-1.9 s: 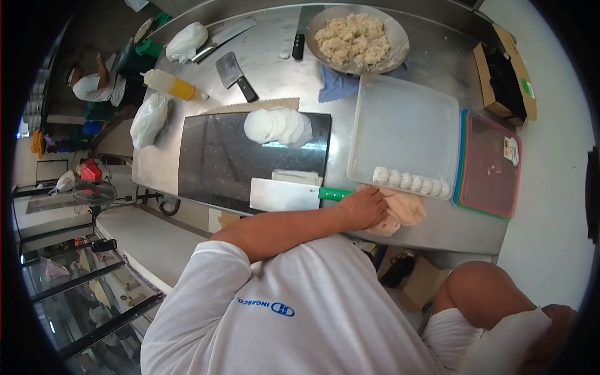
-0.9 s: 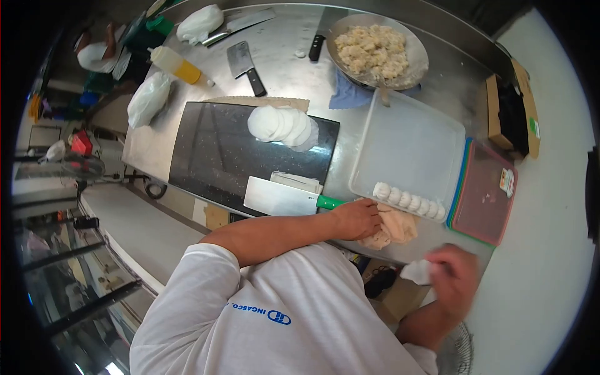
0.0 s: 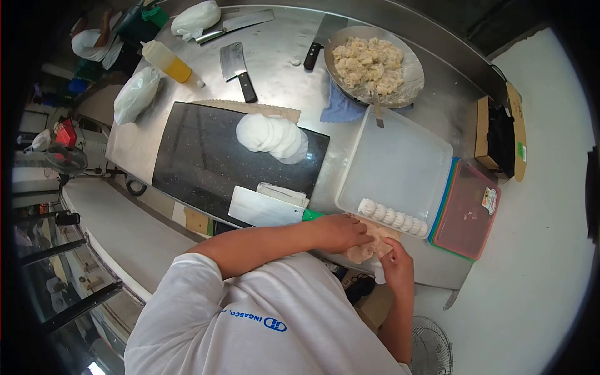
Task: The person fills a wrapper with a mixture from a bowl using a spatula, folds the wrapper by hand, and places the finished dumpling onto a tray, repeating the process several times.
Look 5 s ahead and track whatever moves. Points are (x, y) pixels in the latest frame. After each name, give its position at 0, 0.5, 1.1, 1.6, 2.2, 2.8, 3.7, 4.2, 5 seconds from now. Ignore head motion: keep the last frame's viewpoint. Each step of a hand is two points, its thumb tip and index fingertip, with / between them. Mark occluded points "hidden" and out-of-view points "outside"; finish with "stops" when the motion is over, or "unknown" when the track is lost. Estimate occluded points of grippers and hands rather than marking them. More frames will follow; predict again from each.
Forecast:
metal spatula: (377, 108) (377, 108) (378, 95) (389, 98) (404, 101) (368, 102) (373, 93) (384, 96) (374, 111)
white dumpling wrapper: (379, 271) (302, 199) (300, 168) (288, 155) (319, 124) (319, 103) (317, 114) (314, 117) (333, 114)
peach cloth: (372, 244) (355, 236) stops
left hand: (351, 243)/(354, 240) (282, 157)/(321, 175) (300, 158)/(308, 154) (254, 136)/(295, 135) (320, 116)/(325, 119) (308, 84)/(322, 91) (298, 91)/(319, 98) (302, 95)/(317, 103) (315, 86)/(335, 98)
right hand: (380, 251)/(384, 242) (328, 198)/(330, 176) (387, 110)/(387, 105) (416, 102)/(409, 101) (425, 102)/(422, 102) (389, 113)/(385, 104) (399, 103)/(393, 97) (400, 99)/(395, 97) (406, 124)/(399, 117)

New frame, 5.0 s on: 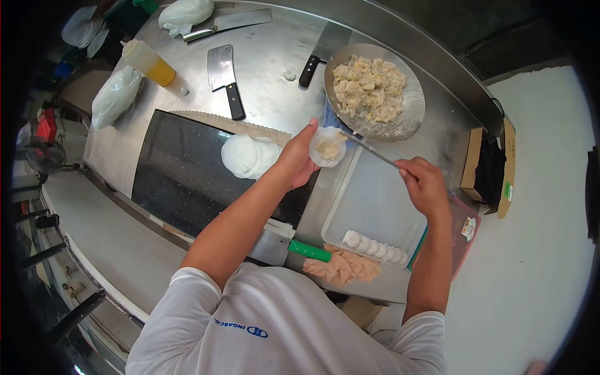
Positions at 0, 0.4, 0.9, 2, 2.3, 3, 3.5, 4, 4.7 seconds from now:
metal spatula: (371, 150) (359, 175) (383, 156) (383, 144) stops
white dumpling wrapper: (328, 147) (332, 161) (313, 162) (305, 269) (294, 286) (298, 290) (307, 289) (314, 285) (325, 278)
left hand: (312, 116)/(331, 128) (320, 127)/(341, 142) (289, 131)/(320, 139) (316, 302)/(324, 238) (320, 309)/(318, 266) (327, 295)/(327, 281) (335, 294)/(333, 281) (330, 297)/(326, 270) (333, 287)/(328, 262)
right hand: (403, 170)/(398, 161) (391, 188)/(387, 179) (412, 177)/(410, 169) (332, 284)/(353, 254) (317, 293)/(336, 283) (327, 289)/(338, 288) (334, 285)/(344, 286) (333, 284)/(338, 282) (335, 279)/(340, 277)

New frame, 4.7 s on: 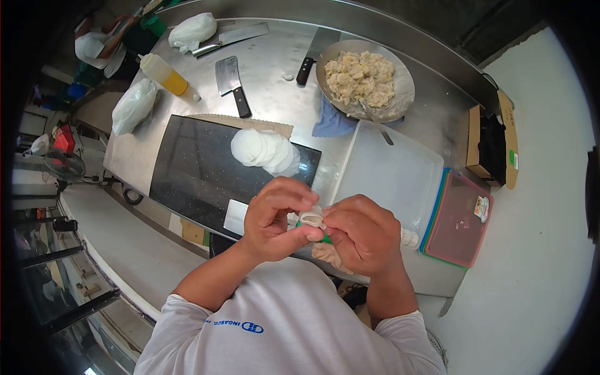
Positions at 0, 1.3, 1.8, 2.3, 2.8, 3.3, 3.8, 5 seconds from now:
white dumpling wrapper: (311, 218) (340, 206) (386, 208) (345, 218) stops
white dumpling wrapper: hidden hidden hidden hidden (246, 146) (246, 146) (249, 144) (232, 141)
left hand: (321, 230)/(313, 200) (323, 201)/(331, 169) (343, 213)/(352, 188) (333, 202)/(342, 181) (331, 203)/(341, 183) (323, 196)/(332, 180) (255, 160)/(250, 150) (222, 136)/(222, 120)
right hand: (324, 225)/(325, 214) (333, 219)/(342, 191) (383, 221)/(387, 204) (350, 221)/(347, 211) (353, 223)/(349, 213) (354, 225)/(351, 211) (350, 211)/(348, 197) (383, 129)/(384, 121)

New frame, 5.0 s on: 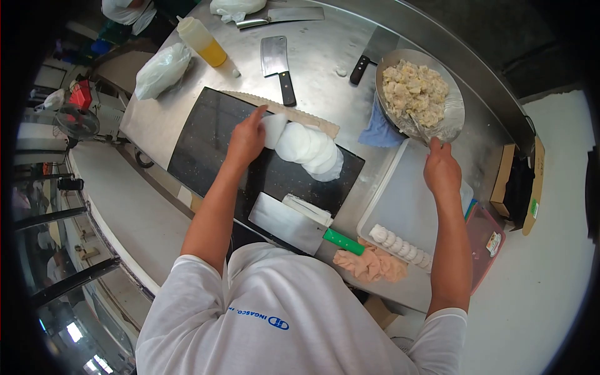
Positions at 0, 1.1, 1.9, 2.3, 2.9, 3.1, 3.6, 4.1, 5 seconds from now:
metal spatula: (422, 133) (433, 127) (399, 155) (395, 165) (419, 135) (415, 128) (413, 133) (406, 160) (422, 153)
white dumpling wrapper: (273, 130) (363, 195) (372, 139) (368, 149) (358, 132) (361, 127) (372, 124) (371, 142) (353, 144)
left hand: (263, 123)/(265, 106) (349, 190)/(371, 186) (361, 111)/(376, 121) (353, 119)/(372, 132) (346, 109)/(363, 115) (349, 105)/(361, 108) (366, 100)/(376, 104) (364, 114)/(378, 125) (339, 115)/(362, 124)
right hand: (431, 154)/(433, 146) (456, 137)/(447, 129) (429, 177)/(421, 168) (433, 182)/(424, 173) (442, 157)/(434, 146) (435, 145)/(429, 135) (437, 156)/(430, 145) (438, 186)/(432, 174) (448, 181)/(443, 171)

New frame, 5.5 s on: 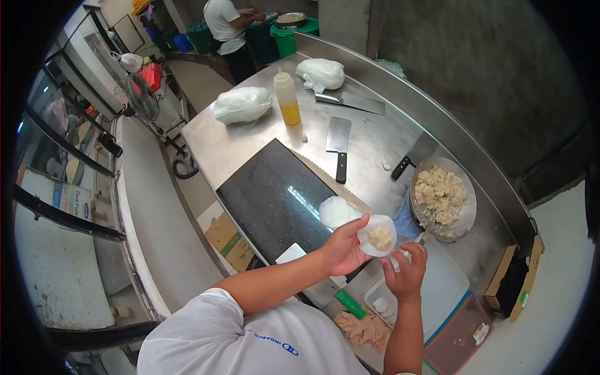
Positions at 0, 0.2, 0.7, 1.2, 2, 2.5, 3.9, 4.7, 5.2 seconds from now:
white dumpling wrapper: (378, 236) (387, 249) (371, 288) (368, 297) (379, 294) (383, 291) (400, 276) (399, 295) (378, 297)
left hand: (364, 211)/(386, 217) (371, 234)/(395, 236) (373, 312)/(392, 279) (380, 309)/(392, 287) (382, 306)/(390, 291) (386, 297)/(394, 281) (390, 280)/(404, 251) (388, 288)/(402, 271) (377, 285)/(391, 266)
right hand: (387, 256)/(393, 250) (394, 262)/(406, 257) (379, 299)/(396, 294) (385, 306)/(393, 302) (393, 299)/(398, 296) (392, 293)/(396, 288) (400, 284)/(410, 278) (394, 307)/(400, 292) (378, 304)/(381, 293)

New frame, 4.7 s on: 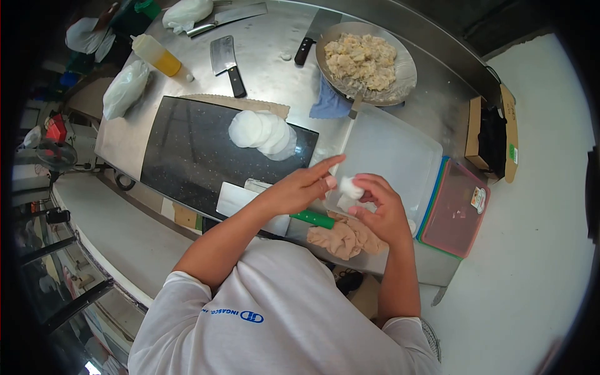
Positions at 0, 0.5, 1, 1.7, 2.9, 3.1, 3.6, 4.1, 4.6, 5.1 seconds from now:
metal spatula: (358, 100) (358, 100) (358, 100) (358, 100) (358, 100) (358, 100) (358, 100) (363, 89) (370, 98) (371, 96)
white dumpling wrapper: (352, 188) (336, 198) (339, 201) hidden hidden hidden hidden (341, 202) stops
white dumpling wrapper: (246, 128) (246, 128) (246, 128) (246, 128) (246, 128) (246, 128) (246, 128) (249, 127) (220, 151) (274, 103)
left hand: (334, 186)/(344, 157) (328, 185)/(335, 157) (331, 188)/(337, 159) (370, 214)/(367, 200) (254, 121)/(252, 118) (255, 118)/(253, 116) (252, 118)/(250, 115) (244, 125)/(246, 119) (212, 157)/(211, 151) (269, 95)/(283, 97)
right hand: (354, 205)/(352, 185) (342, 205)/(338, 192) (353, 210)/(343, 194) (379, 216)/(381, 207) (281, 120)/(290, 122) (281, 120)/(289, 120) (286, 111)/(293, 102) (369, 110)/(373, 104) (399, 101)/(391, 95) (399, 104)/(389, 98)

